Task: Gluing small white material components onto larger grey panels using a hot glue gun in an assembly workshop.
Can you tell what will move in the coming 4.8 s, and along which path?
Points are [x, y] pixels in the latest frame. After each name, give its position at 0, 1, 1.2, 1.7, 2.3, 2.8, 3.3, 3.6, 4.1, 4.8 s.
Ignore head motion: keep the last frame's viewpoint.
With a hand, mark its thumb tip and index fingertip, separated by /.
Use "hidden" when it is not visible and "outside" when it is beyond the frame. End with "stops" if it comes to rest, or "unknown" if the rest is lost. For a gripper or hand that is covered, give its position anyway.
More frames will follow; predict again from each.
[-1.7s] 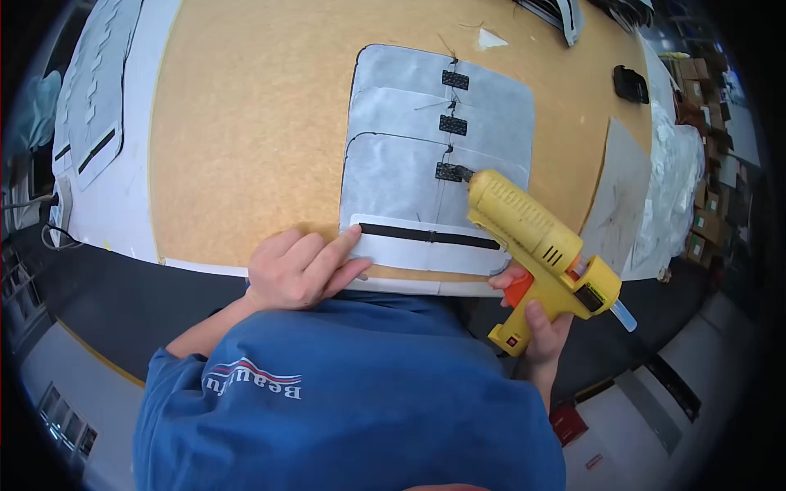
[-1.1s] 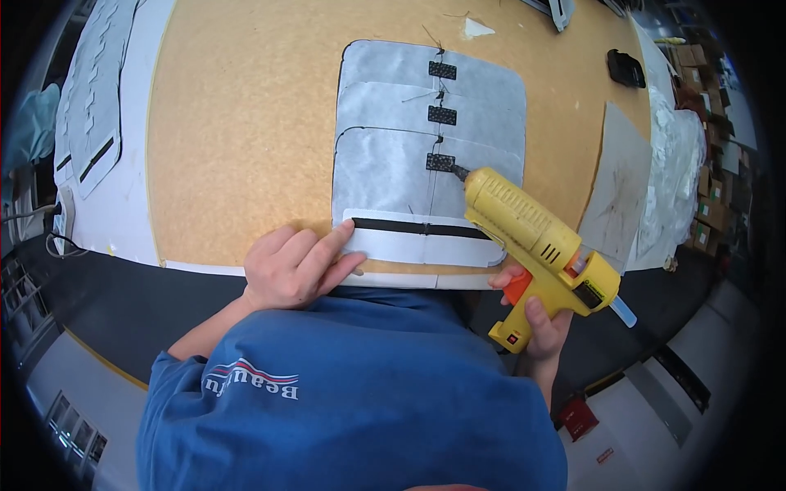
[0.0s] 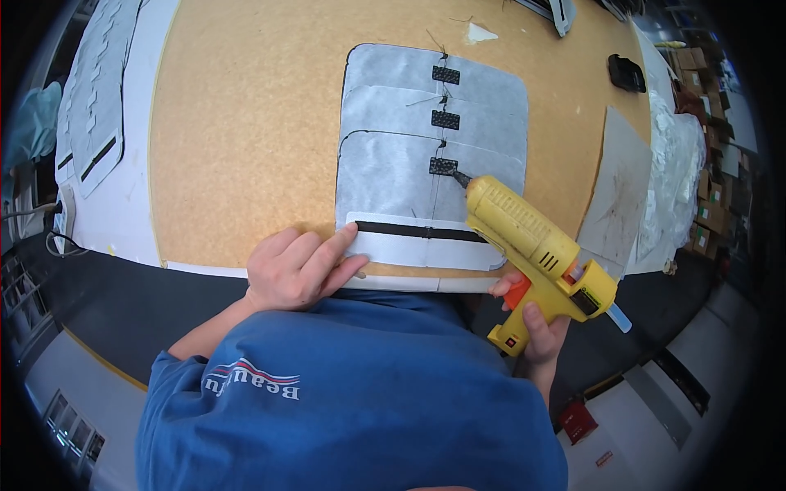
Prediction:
right hand: [529, 304]/[520, 268] [529, 298]/[531, 251] [527, 299]/[531, 253] [527, 300]/[524, 257] [531, 302]/[525, 260] [526, 299]/[527, 255] [525, 306]/[521, 265] [527, 301]/[519, 260] [530, 307]/[519, 270] [529, 305]/[518, 270]

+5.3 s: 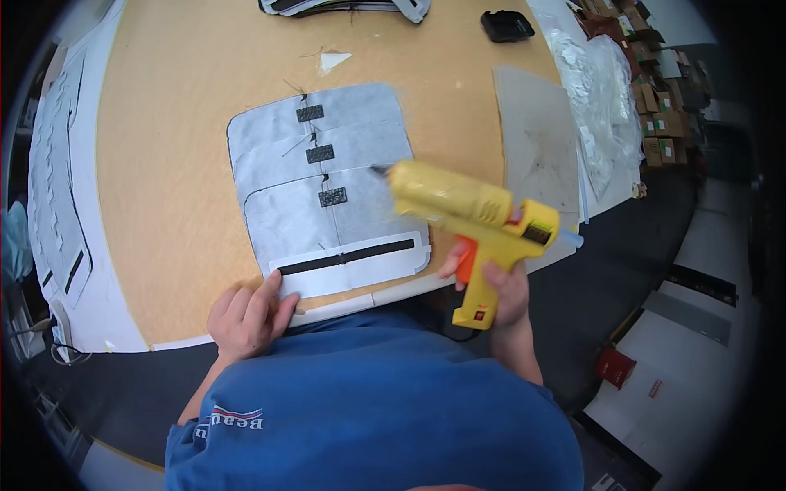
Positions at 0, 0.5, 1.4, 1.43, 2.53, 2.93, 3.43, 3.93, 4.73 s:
yellow hot glue gun: [475, 221] [567, 168] stops
bunch of small white pieces: hidden hidden [294, 285] [296, 285] [311, 267] [289, 266] [295, 270] [293, 265] [272, 257]
small white rectangular piece: hidden hidden hidden hidden [325, 270] [347, 254] [338, 254] [336, 251] [348, 219]
left hand: [290, 290]/[275, 273] [286, 289]/[271, 268] [284, 282]/[310, 229] [288, 278]/[315, 228] [296, 244]/[326, 201] [330, 259]/[328, 244] [343, 274]/[333, 263] [335, 269]/[329, 264] [300, 256]/[300, 256]
right hand: [494, 260]/[471, 223] [579, 182]/[558, 163] [335, 308]/[340, 296] [323, 311]/[324, 294] [346, 283]/[344, 278] [366, 261]/[371, 255] [361, 266]/[352, 255] [347, 275]/[344, 254] [365, 220]/[373, 220]

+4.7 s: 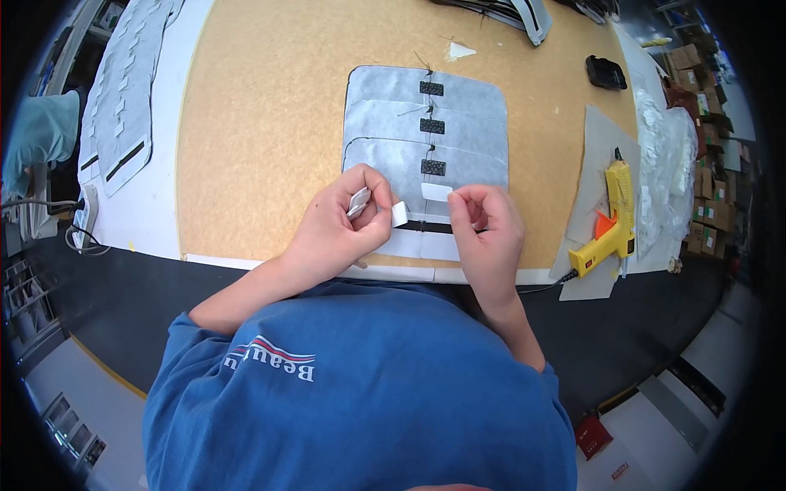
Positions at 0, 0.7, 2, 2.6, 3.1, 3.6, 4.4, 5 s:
yellow hot glue gun: [620, 216] [620, 216] [620, 216] [620, 216] [620, 216] [615, 215] [645, 250] [533, 193]
bunch of small white pieces: [359, 203] hidden hidden hidden [355, 178] hidden hidden hidden
small white rectangular piece: [437, 193] [432, 169] stops
left hand: [387, 210]/[387, 210] [399, 193]/[424, 173] [390, 191]/[425, 160] [392, 191]/[425, 169] [381, 168]/[391, 139] [338, 118]/[376, 116] [347, 115]/[349, 160] [388, 147]/[391, 111]
right hand: [453, 198]/[459, 201] [444, 178]/[454, 183] [438, 205]/[440, 170] [435, 206]/[439, 174] [540, 206]/[555, 194] [583, 235]/[591, 248] [616, 279]/[619, 238] [529, 254]/[529, 206]

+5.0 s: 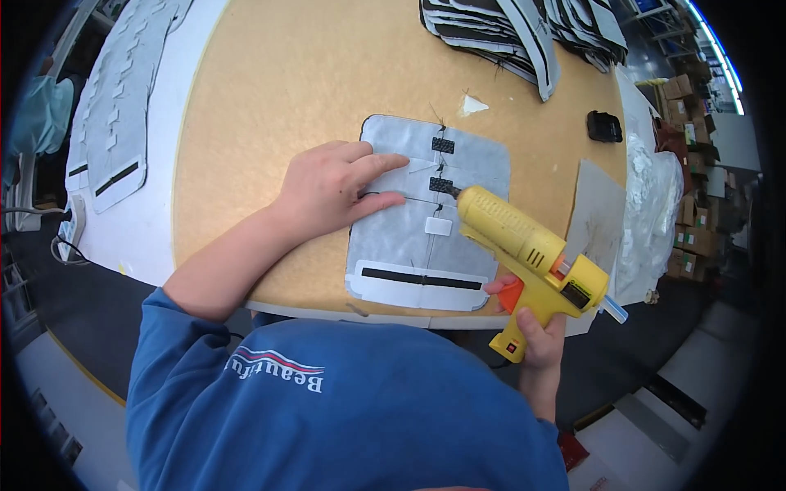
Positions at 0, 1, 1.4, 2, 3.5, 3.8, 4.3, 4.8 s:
yellow hot glue gun: [528, 254] [519, 249] [514, 241] [528, 247] [518, 243] [528, 248] [527, 253] [516, 248]
right hand: [520, 311]/[523, 265] [510, 304]/[514, 262] [509, 294]/[509, 254] [522, 298]/[519, 262] [511, 294]/[510, 255] [520, 297]/[519, 260] [519, 301]/[514, 266] [511, 297]/[510, 257]

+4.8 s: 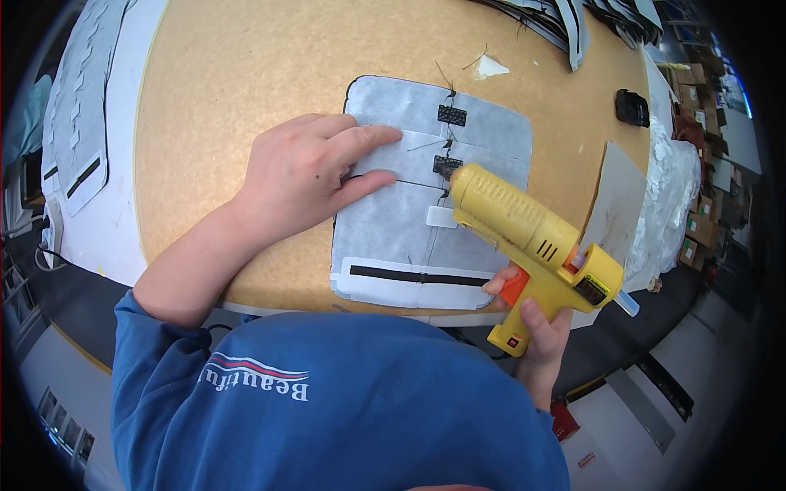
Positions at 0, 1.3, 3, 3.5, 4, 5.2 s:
yellow hot glue gun: [533, 245] [544, 242] [546, 254] [548, 246] [537, 239] [562, 208]
left hand: [383, 178]/[396, 138] [381, 179]/[394, 140] [380, 178]/[393, 139] [380, 178]/[393, 138] [381, 177]/[397, 139] [401, 177]/[401, 140]
right hand: [522, 301]/[523, 251] [536, 296]/[522, 263] [530, 309]/[527, 269] [533, 301]/[529, 260] [525, 297]/[525, 251] [519, 199]/[509, 160]

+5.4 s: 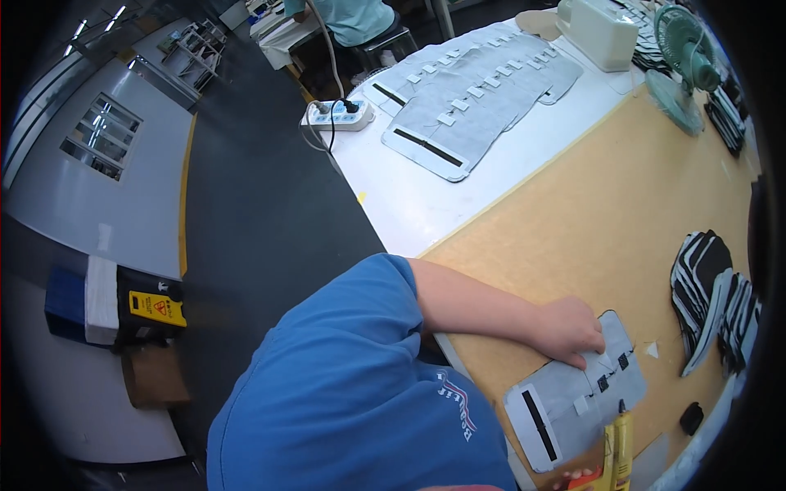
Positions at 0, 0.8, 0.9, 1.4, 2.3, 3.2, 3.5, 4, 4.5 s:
yellow hot glue gun: [618, 464] outside stops
bunch of small white pieces: hidden [557, 366] [549, 381] hidden hidden hidden hidden hidden hidden
left hand: [579, 368]/[596, 352] [594, 350]/[593, 378] [591, 354]/[583, 394] [567, 423]/[550, 443] [595, 376]/[595, 370] [582, 375]/[598, 378] [576, 375]/[592, 378] [581, 373]/[602, 374] [575, 374]/[595, 378]
right hand: [612, 431]/[621, 410] outside outside [531, 444]/[547, 446] [597, 406]/[596, 408] [603, 401]/[610, 401] [577, 406]/[598, 391] stops

